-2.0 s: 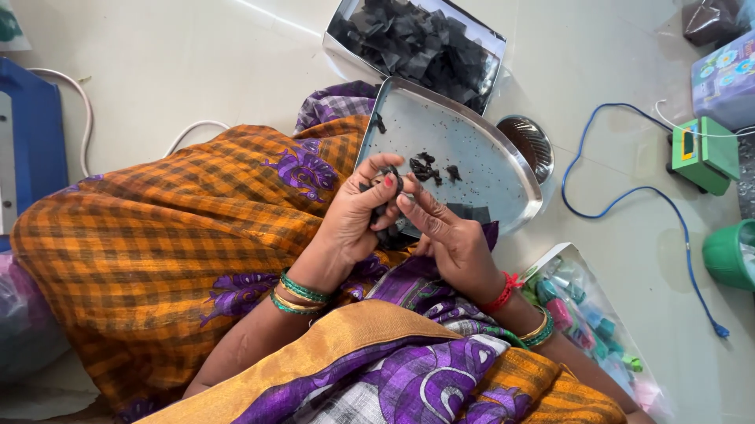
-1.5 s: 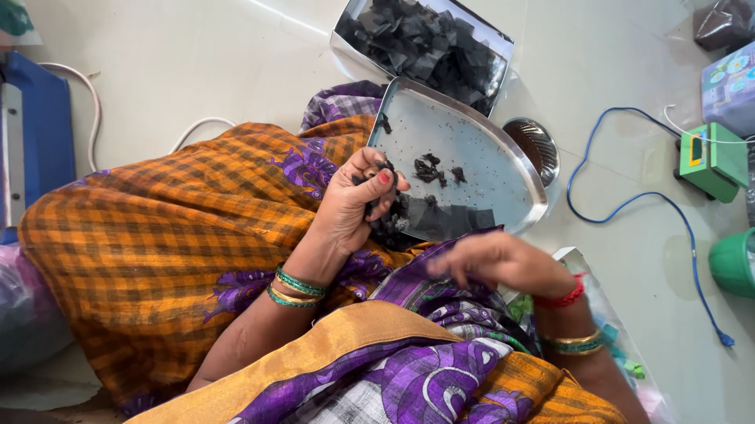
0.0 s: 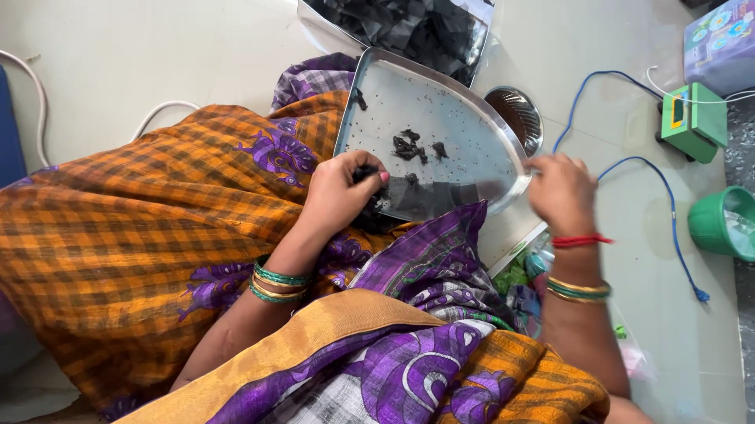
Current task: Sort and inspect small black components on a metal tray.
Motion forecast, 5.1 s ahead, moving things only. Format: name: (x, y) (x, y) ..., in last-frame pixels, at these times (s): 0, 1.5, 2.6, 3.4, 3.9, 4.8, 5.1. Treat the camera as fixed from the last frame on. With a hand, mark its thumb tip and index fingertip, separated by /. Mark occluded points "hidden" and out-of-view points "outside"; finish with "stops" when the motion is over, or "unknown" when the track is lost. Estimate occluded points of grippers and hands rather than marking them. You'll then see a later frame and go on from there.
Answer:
small folded black fabric piece: (400, 146) (388, 165) hidden hidden hidden hidden hidden
left hand: (383, 177)/(380, 172) (381, 168)/(381, 162) (391, 167)/(383, 165) (395, 182)/(395, 178) (395, 177)/(387, 170) (382, 165)/(376, 162) (392, 180)/(389, 175)
right hand: (540, 175)/(519, 158) (395, 175)/(395, 165) (419, 153)/(410, 159) (486, 155)/(480, 123) (412, 213)/(413, 132) (520, 202)/(515, 187) (543, 199)/(547, 182)

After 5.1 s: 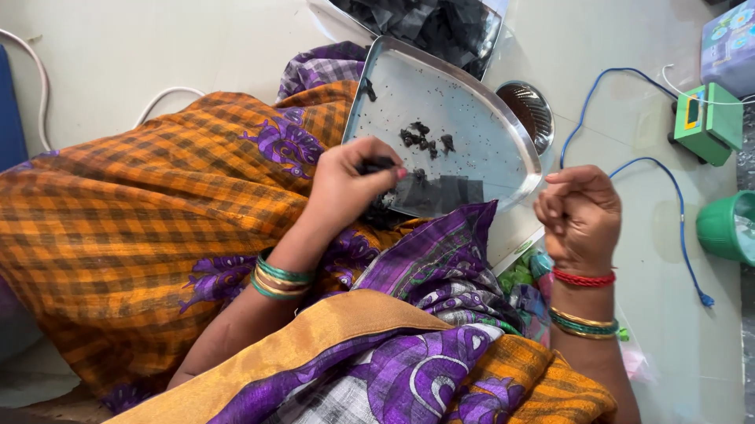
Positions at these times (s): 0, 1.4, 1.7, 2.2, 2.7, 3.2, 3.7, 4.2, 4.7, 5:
left hand: (401, 172)/(398, 167) (398, 167)/(397, 159) (393, 166)/(395, 160) (394, 155)/(395, 152) (408, 170)/(405, 165) (394, 159)/(396, 155) (405, 178)/(404, 172) (405, 180)/(395, 173) (383, 155)/(393, 148) (379, 155)/(387, 143)
right hand: (554, 196)/(560, 180) (413, 173)/(414, 165) (430, 175)/(425, 140) (412, 197)/(407, 195) (452, 147)/(449, 149) (405, 195)/(402, 196) (492, 177)/(485, 166) (422, 209)/(435, 126) (471, 196)/(473, 162) (495, 241)/(445, 219)

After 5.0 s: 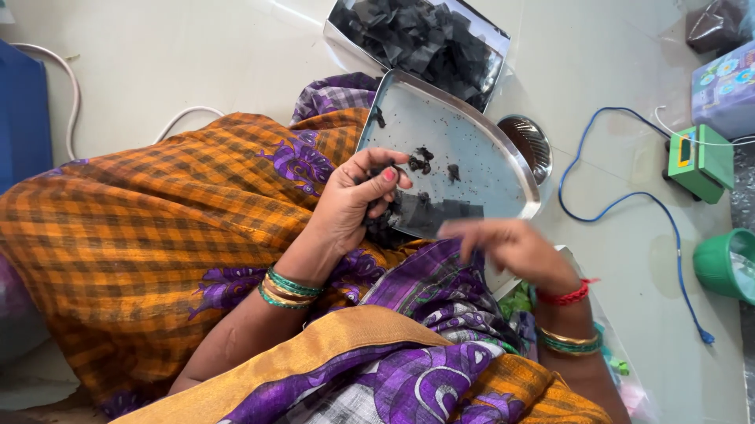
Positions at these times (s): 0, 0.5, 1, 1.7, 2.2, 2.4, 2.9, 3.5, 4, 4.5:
left hand: (393, 170)/(401, 159) (400, 175)/(394, 168) (399, 169)/(401, 164) (391, 164)/(389, 165) (387, 163)/(386, 163) (390, 163)/(387, 163) (399, 169)/(400, 166) (411, 186)/(412, 184) (413, 182)/(414, 180) (404, 166)/(404, 160)
right hand: (499, 258)/(451, 235) (423, 219)/(420, 166) (589, 212)/(604, 199) (421, 162)/(426, 155) (436, 163)/(438, 160) (425, 169)/(427, 160) (430, 181)/(433, 170) (449, 192)/(443, 189) (427, 181)/(420, 178) (433, 206)/(428, 206)

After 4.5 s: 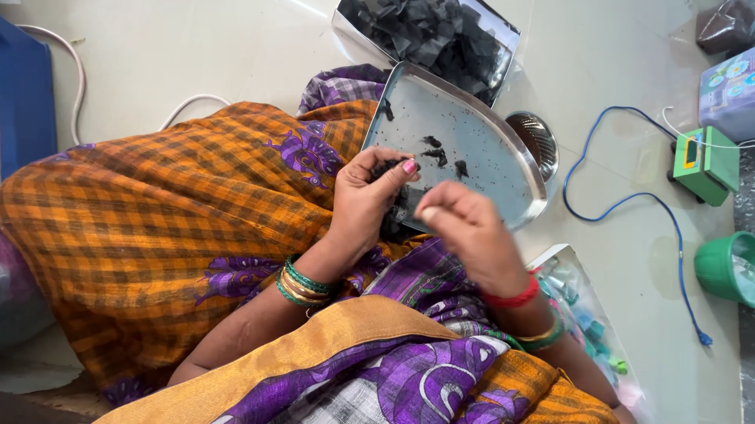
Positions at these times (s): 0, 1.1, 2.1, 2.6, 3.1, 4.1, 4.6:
black fabric garland bunch: (389, 198) (390, 209) (395, 213) (383, 210) (384, 210) (390, 208) (384, 211)
small folded black fabric piece: (432, 153) (432, 153) (432, 153) (432, 153) (432, 153) (416, 178) hidden
left hand: (407, 165)/(407, 159) (411, 183)/(407, 174) (418, 195)/(411, 180) (398, 168)/(401, 164) (403, 180)/(397, 176) (409, 182)/(411, 175) (414, 191)/(415, 188)
right hand: (435, 206)/(431, 206) (432, 226)/(426, 166) (433, 215)/(467, 132) (464, 218)/(466, 174) (504, 183)/(501, 169) (422, 187)/(426, 180) (453, 197)/(444, 190)

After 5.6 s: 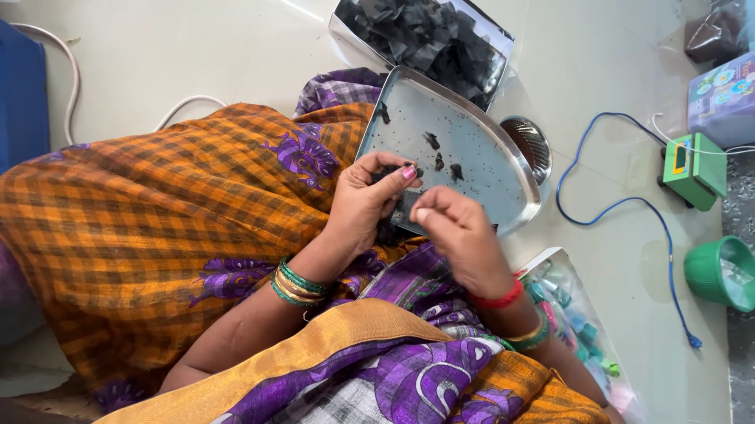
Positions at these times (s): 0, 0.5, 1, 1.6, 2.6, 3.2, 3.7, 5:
left hand: (407, 172)/(407, 168) (413, 184)/(413, 182) (415, 190)/(411, 183) (393, 168)/(399, 162) (397, 173)/(405, 158) (403, 185)/(398, 179) (391, 162)/(390, 159) (413, 185)/(408, 179)
right hand: (423, 211)/(418, 213) (487, 173)/(480, 161) (424, 216)/(436, 143) (494, 200)/(514, 144) (430, 214)/(407, 184) (517, 185)/(510, 171) (448, 154)/(450, 154) (452, 156)/(448, 160)

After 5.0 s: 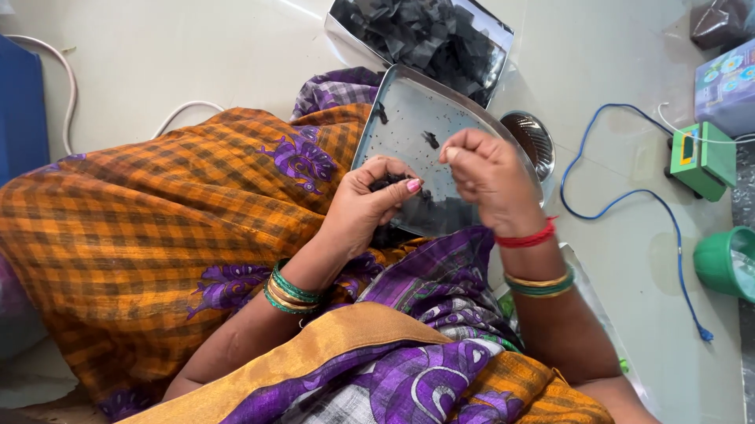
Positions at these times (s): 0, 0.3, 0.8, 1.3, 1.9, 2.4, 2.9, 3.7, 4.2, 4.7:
small folded black fabric piece: (431, 139) (431, 139) (431, 139) (431, 139) (431, 139) (431, 139) (431, 139) (423, 140) (414, 172) hidden
left hand: (412, 185)/(407, 178) (403, 173)/(404, 171) (407, 186)/(408, 176) (404, 182)/(397, 179) (375, 160)/(384, 153) (407, 188)/(403, 181) (396, 177)/(398, 172) (381, 165)/(378, 165) (403, 179)/(406, 173) (409, 188)/(409, 184)
right hand: (451, 155)/(447, 158) (420, 207)/(414, 212) (506, 168)/(500, 140) (416, 223)/(429, 145) (537, 192)/(574, 132) (427, 213)/(451, 130) (462, 225)/(456, 186) (431, 143)/(435, 139) (424, 177)/(434, 165) (449, 205)/(441, 207)

